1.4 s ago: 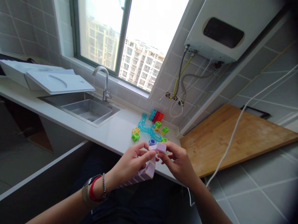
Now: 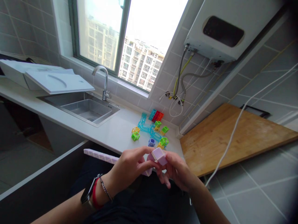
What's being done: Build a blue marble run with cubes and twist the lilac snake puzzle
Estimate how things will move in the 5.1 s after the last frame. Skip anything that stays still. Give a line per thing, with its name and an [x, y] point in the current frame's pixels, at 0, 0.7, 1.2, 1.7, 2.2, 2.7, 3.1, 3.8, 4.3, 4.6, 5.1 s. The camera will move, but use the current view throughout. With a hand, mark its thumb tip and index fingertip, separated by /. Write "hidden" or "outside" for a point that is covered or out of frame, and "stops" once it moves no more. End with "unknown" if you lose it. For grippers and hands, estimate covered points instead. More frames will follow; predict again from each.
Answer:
lilac snake puzzle: [154, 161] [155, 163] [155, 164] [146, 189] [145, 181] [143, 185] [144, 185] [143, 178] [143, 176] [137, 182] [144, 180]
left hand: [155, 164]/[155, 155] [154, 169]/[155, 159] [154, 173]/[156, 163] [157, 186]/[147, 171] [155, 168]/[147, 167] [156, 172]/[155, 174] [155, 169]/[157, 171] [155, 164]/[153, 166] [155, 164]/[155, 171] [152, 170]/[156, 187] [161, 169]/[161, 178]
right hand: [166, 154]/[156, 162] [167, 160]/[154, 164] [160, 177]/[162, 157] [159, 176]/[158, 159] [156, 167]/[155, 163] [162, 162]/[162, 174] [161, 155]/[157, 173] [158, 161]/[156, 165] [156, 166]/[156, 163] [161, 176]/[157, 168] [172, 166]/[163, 157]

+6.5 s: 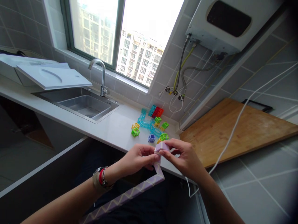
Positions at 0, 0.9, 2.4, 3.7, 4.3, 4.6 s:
lilac snake puzzle: [149, 183] [146, 180] [145, 172] [158, 151] [160, 156] [159, 161]
left hand: [161, 157]/[161, 158] [159, 151]/[160, 157] [159, 154]/[161, 164] [155, 159]/[161, 152] [155, 162]/[156, 160] [157, 169]/[159, 163]
right hand: [160, 152]/[159, 149] [166, 147]/[161, 144] [167, 158]/[158, 146] [168, 143]/[164, 142] [162, 140]/[165, 151] [157, 139]/[163, 155]

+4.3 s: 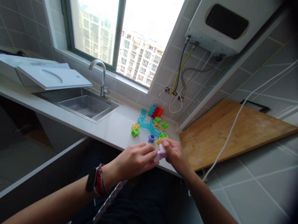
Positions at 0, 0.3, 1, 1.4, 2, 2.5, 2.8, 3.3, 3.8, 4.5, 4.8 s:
lilac snake puzzle: [160, 156] [159, 160] [136, 168] [134, 174] [152, 159] [153, 156] [137, 177] [145, 160] [149, 174] [148, 153] [148, 150]
left hand: [156, 161]/[156, 159] [157, 168]/[159, 162] [151, 163]/[144, 147] [149, 176]/[145, 152] [151, 168]/[155, 145] [153, 159]/[155, 153] [155, 167]/[157, 180] [152, 170]/[151, 159] [146, 173]/[144, 185] [148, 158]/[149, 152] [149, 153]/[149, 158]
right hand: [162, 139]/[164, 150] [157, 139]/[163, 155] [157, 160]/[153, 142] [157, 166]/[153, 148] [161, 173]/[164, 151] [162, 169]/[159, 149] [162, 176]/[152, 157] [159, 154]/[156, 145] [158, 165]/[150, 152] [160, 151]/[159, 140] [157, 159]/[156, 145]

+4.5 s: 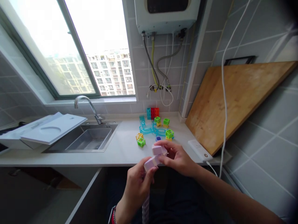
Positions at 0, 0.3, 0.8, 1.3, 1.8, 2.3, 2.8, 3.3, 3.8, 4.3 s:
lilac snake puzzle: [150, 164] [150, 161] [149, 170] [153, 158] [157, 161] [157, 159] [159, 161] [161, 166] stops
left hand: [154, 169]/[154, 161] [152, 164]/[156, 167] [149, 158]/[157, 167] [157, 160]/[158, 161] [160, 166]/[161, 160] [160, 165]/[160, 159] [157, 167]/[160, 157] [161, 173]/[162, 163] [163, 172]/[157, 166] [161, 173]/[158, 167]
right hand: [159, 158]/[155, 147] [160, 168]/[156, 152] [160, 165]/[158, 148] [169, 153]/[163, 157] [170, 161]/[166, 163] [168, 158]/[164, 160] [164, 155]/[162, 167] [166, 152]/[162, 171] [164, 161]/[165, 169] [166, 160]/[165, 172]

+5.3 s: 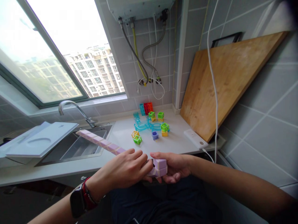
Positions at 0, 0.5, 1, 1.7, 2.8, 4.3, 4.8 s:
lilac snake puzzle: [120, 151] [147, 157] [153, 154] [142, 183] [140, 185] [153, 148] [140, 181]
left hand: [153, 178]/[148, 167] [148, 167]/[143, 159] [152, 160]/[152, 158] [158, 150]/[163, 155] [153, 153]/[157, 141] [152, 148]/[154, 139] [152, 149]/[155, 140]
right hand: [152, 152]/[159, 182] [164, 147]/[154, 144] [161, 161]/[157, 152] [161, 150]/[157, 147] [160, 150]/[159, 145] [158, 155]/[161, 142] [161, 155]/[161, 141]

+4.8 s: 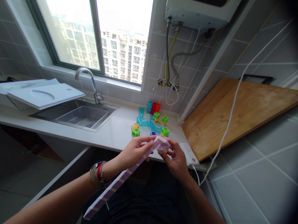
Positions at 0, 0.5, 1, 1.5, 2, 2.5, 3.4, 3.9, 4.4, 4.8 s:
lilac snake puzzle: [134, 168] [135, 167] [139, 166] [154, 153] [155, 146] [158, 170] [160, 136] [157, 137] [160, 142] [161, 144]
left hand: [158, 143]/[160, 138] [158, 147]/[161, 142] [158, 145]/[159, 141] [157, 137]/[156, 134] [152, 139]/[150, 137] [149, 144]/[149, 143] [146, 148]/[146, 150] [142, 151]/[142, 151] [138, 151]/[139, 151] [141, 154]/[140, 151]
right hand: [160, 153]/[164, 140] [163, 156]/[164, 142] [165, 150]/[170, 134] [155, 149]/[153, 145] [151, 147]/[148, 140] [149, 146]/[147, 156] [150, 151]/[149, 151] [148, 146]/[146, 148] [146, 151]/[144, 151] [147, 151]/[146, 148]

